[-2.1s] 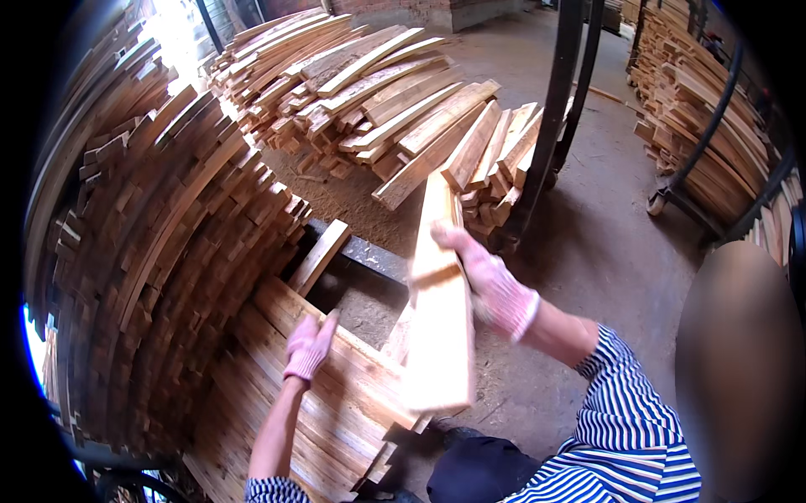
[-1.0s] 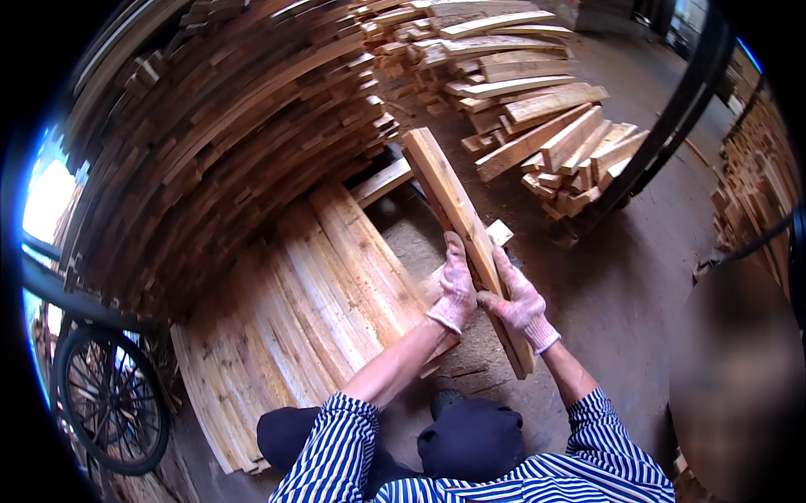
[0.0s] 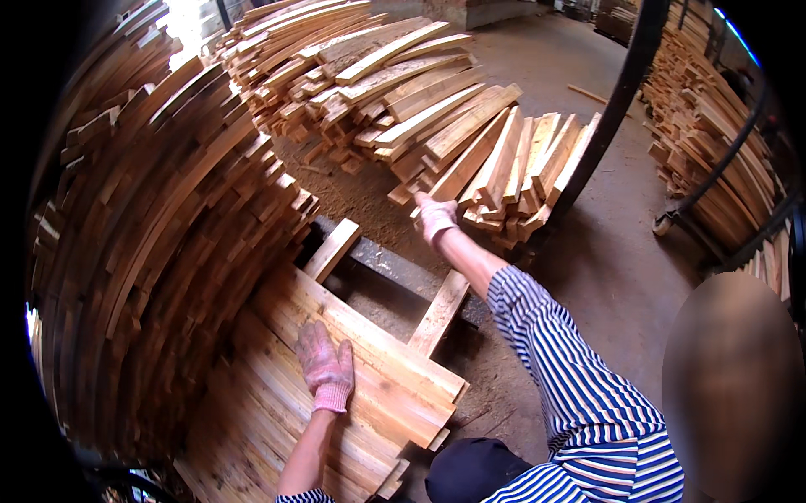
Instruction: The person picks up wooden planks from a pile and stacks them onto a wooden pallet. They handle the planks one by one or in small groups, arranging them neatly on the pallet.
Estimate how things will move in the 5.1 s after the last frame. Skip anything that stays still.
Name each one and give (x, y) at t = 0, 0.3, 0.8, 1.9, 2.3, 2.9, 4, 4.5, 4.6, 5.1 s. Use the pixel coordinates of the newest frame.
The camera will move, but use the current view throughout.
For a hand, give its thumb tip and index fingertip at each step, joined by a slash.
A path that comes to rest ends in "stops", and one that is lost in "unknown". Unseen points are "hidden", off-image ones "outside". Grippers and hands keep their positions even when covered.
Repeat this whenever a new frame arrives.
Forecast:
narrow wooden plank: (466, 163) (413, 249) (390, 280) (437, 351) (378, 303) (368, 326) stops
pale wooden plank: (499, 157) (499, 157) (476, 170) (446, 344) (378, 298) (370, 323) stops
small bunch of wooden planks: hidden hidden hidden hidden (444, 157) (444, 157) (432, 194) (388, 205) (416, 193) (494, 334)
left hand: (336, 351)/(306, 332) (338, 319)/(332, 308) (358, 335)/(375, 309) (400, 299)/(434, 296) (355, 329)/(310, 308) (342, 354)/(305, 329) (353, 337)/(318, 314) (333, 360)/(298, 339) (345, 349)/(309, 327) (441, 285)/(453, 290)
right hand: (399, 195)/(424, 207) (362, 310)/(355, 315) (438, 199)/(434, 206) (467, 390)/(469, 328) (400, 330)/(398, 298) (390, 200)/(405, 205) (410, 212)/(404, 213) (369, 229)/(364, 230) (389, 221)/(383, 219) (504, 398)/(487, 381)

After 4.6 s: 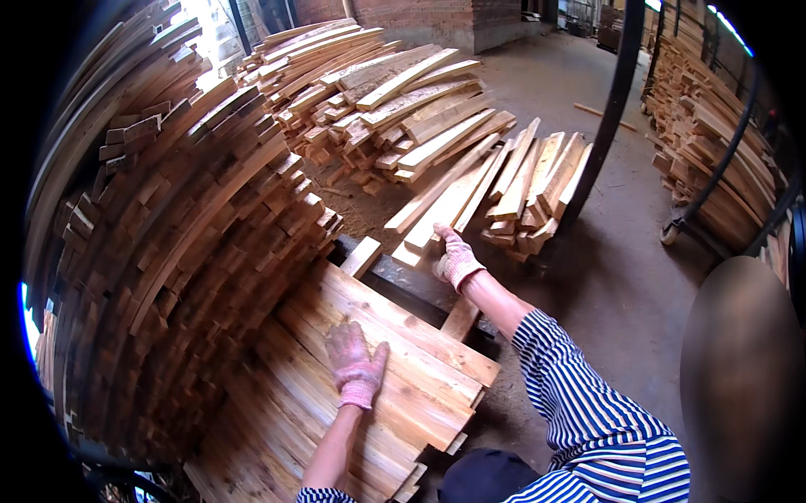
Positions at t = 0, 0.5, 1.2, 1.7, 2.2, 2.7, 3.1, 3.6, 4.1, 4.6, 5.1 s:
small bunch of wooden planks: (456, 201) (527, 330) (531, 340) (526, 276) (509, 308) (410, 286) (417, 293) stops
flat knotty wooden plank: hidden (502, 361) (511, 352) (499, 292) (481, 308) (402, 367) (405, 373) (404, 371) (407, 352) (414, 358) (426, 354)
long thin wooden plank: (441, 182) (441, 182) (441, 182) (441, 182) (441, 182) (441, 182) (432, 194) (470, 257) (418, 352) (407, 273) (424, 275)
left hand: (381, 349)/(347, 326) (477, 288)/(487, 296) (522, 319)/(504, 313) (539, 329)/(513, 300) (505, 324)/(495, 307) (347, 336)/(370, 333) (352, 339)/(373, 339) (328, 340)/(371, 331) (343, 305)/(368, 303) (347, 332)/(381, 320) (354, 328)/(387, 321)
right hand: (429, 229)/(423, 228) (533, 395)/(517, 380) (567, 357)/(550, 353) (541, 370)/(561, 302) (515, 362)/(522, 309) (398, 299)/(395, 268) (410, 219)/(437, 221) (459, 265)/(474, 233) (443, 373)/(427, 318) (406, 281)/(400, 265) (482, 224)/(487, 239)

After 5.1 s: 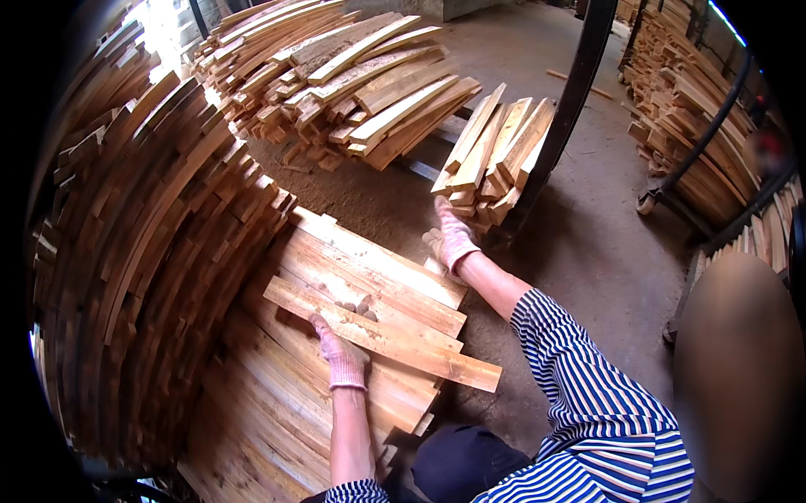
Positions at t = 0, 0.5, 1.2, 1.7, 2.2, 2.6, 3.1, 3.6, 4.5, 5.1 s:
flat knotty wooden plank: (380, 338) (374, 340) (367, 344) (371, 338) (247, 309) (230, 303) (140, 347) (164, 425) (215, 403) hidden
pair of flat wooden planks: (405, 111) (405, 111) (388, 132) (433, 253) (221, 283) (239, 309) (162, 346) (234, 349) (250, 296) (250, 296)
few short wooden planks: hidden hidden hidden hidden hidden hidden hidden hidden (427, 151) (480, 134)
left hand: (306, 318)/(338, 308) (302, 322)/(335, 310) (315, 322)/(345, 314) (293, 314)/(323, 302) (211, 273)/(227, 233) (269, 346)/(245, 294) (168, 365)/(166, 304) (177, 441)/(156, 409) (211, 427)/(195, 413) (214, 426)/(195, 411)
right hand: (429, 200)/(438, 214) (384, 189)/(395, 163) (387, 129)/(384, 132) (426, 290)/(420, 267) (386, 390)/(373, 293) (308, 373)/(278, 320) (247, 423)/(217, 322) (308, 320)/(274, 286) (269, 285)/(242, 281) (430, 171)/(434, 156)

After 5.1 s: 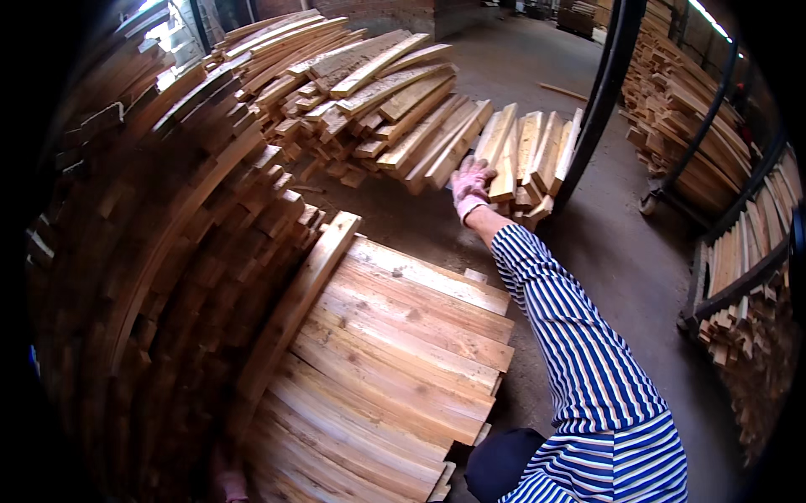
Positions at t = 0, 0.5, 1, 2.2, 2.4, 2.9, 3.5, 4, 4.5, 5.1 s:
few short wooden planks: (494, 153) (452, 204) (472, 309) (427, 324) (416, 330) (325, 301) (314, 406) (378, 405) (372, 401) (331, 467)
short wooden plank: hidden hidden hidden (393, 318) (393, 330) (310, 313) (196, 480) (220, 480) (216, 470) (217, 471)
left hand: (234, 465)/(211, 450) (274, 398)/(269, 385) (435, 307)/(449, 304) (405, 302)/(423, 290) (415, 336)/(432, 314) (382, 382)/(294, 314) (215, 488)/(182, 457) (239, 461)/(213, 435) (229, 485)/(203, 460) outside
right hand: (444, 192)/(446, 178) (431, 224)/(430, 214) (458, 315)/(439, 273) (498, 418)/(477, 337) (496, 366)/(466, 326) (374, 371)/(337, 269) (401, 396)/(360, 365) (424, 396)/(385, 377) (407, 395)/(369, 382) (357, 462)/(313, 456)

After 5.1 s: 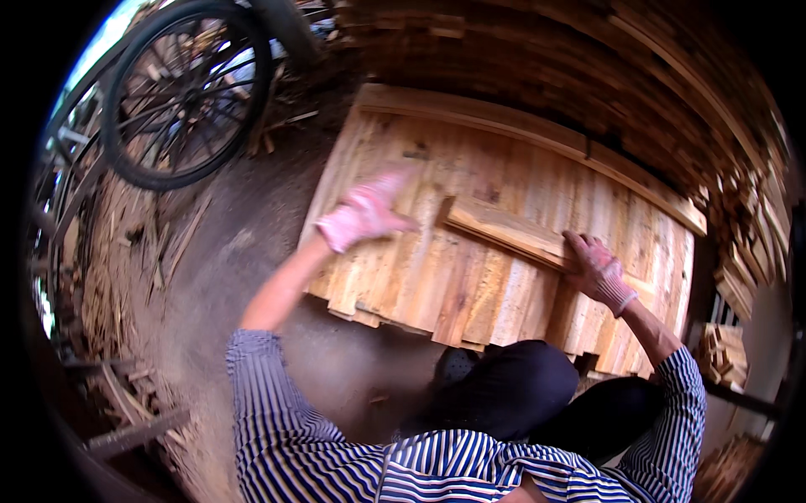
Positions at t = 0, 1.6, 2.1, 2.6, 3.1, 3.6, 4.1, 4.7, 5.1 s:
few short wooden planks: (542, 246) (495, 270) stops
bundle of wooden planks: (723, 352) (733, 349) (747, 358) (747, 381) (730, 384) (787, 290) (706, 154) (706, 162) (706, 162)
thick bundle of wooden planks: hidden hidden hidden (734, 373) (734, 373) (734, 373) (734, 373) (728, 369) (729, 336)
left hand: (416, 226)/(419, 165) (513, 203)/(511, 170) (711, 317)/(698, 336) (722, 347)/(717, 348) (697, 366)/(698, 336) (713, 276)/(718, 220) (613, 137)/(622, 145) (679, 166)/(717, 201) (735, 320)/(727, 298)
right hand: (569, 277)/(566, 232) (701, 324)/(704, 322) (705, 326)/(713, 327) (735, 404)/(740, 399) (702, 364)/(692, 345) (711, 287)/(714, 242) (638, 215)/(667, 189) (716, 374)/(706, 354) (700, 343)/(694, 333)

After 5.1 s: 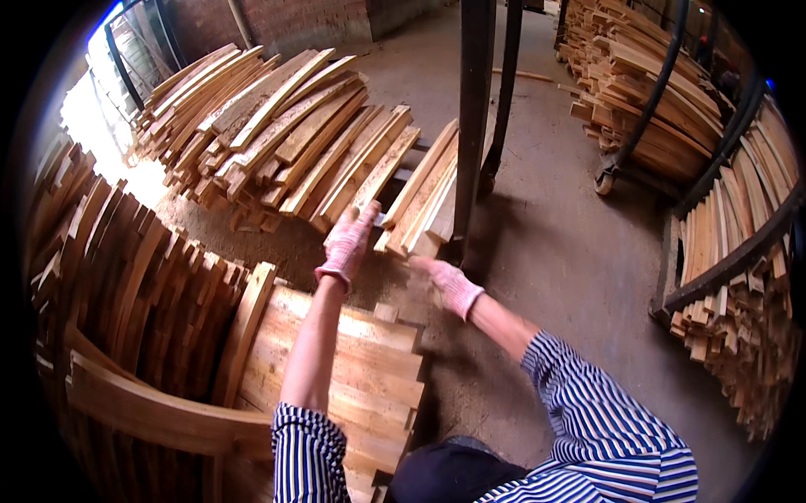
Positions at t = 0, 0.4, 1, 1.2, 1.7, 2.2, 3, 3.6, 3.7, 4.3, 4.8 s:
few short wooden planks: (321, 502) (321, 502) (321, 502) (321, 502) (321, 502) (321, 502) (321, 502) outside outside outside outside
thick bundle of wooden planks: (426, 195) (464, 187) (437, 239) (434, 258) (331, 289) (195, 307) (236, 369) (236, 369) (236, 369) (236, 369) (191, 338)
pair of light wooden planks: hidden hidden hidden hidden (382, 241) (220, 272) (226, 325) (370, 408) (366, 405) (372, 410) (372, 410)
left hand: (391, 202)/(378, 201) (435, 204)/(410, 207) (416, 258)/(404, 259) (428, 289)/(408, 269) (354, 409)/(281, 345) (237, 376)/(209, 357) (206, 437)/(162, 418) outside outside (185, 419)/(182, 384) (210, 418)/(192, 403)
right hand: (435, 250)/(428, 251) (468, 210)/(455, 227) (480, 239)/(452, 241) (471, 253)/(452, 253) (406, 361)/(383, 317) (278, 378)/(256, 340) (285, 374)/(250, 306) (398, 380)/(359, 378) (395, 378)/(359, 380) (233, 272)/(234, 246) (228, 388)/(199, 318)

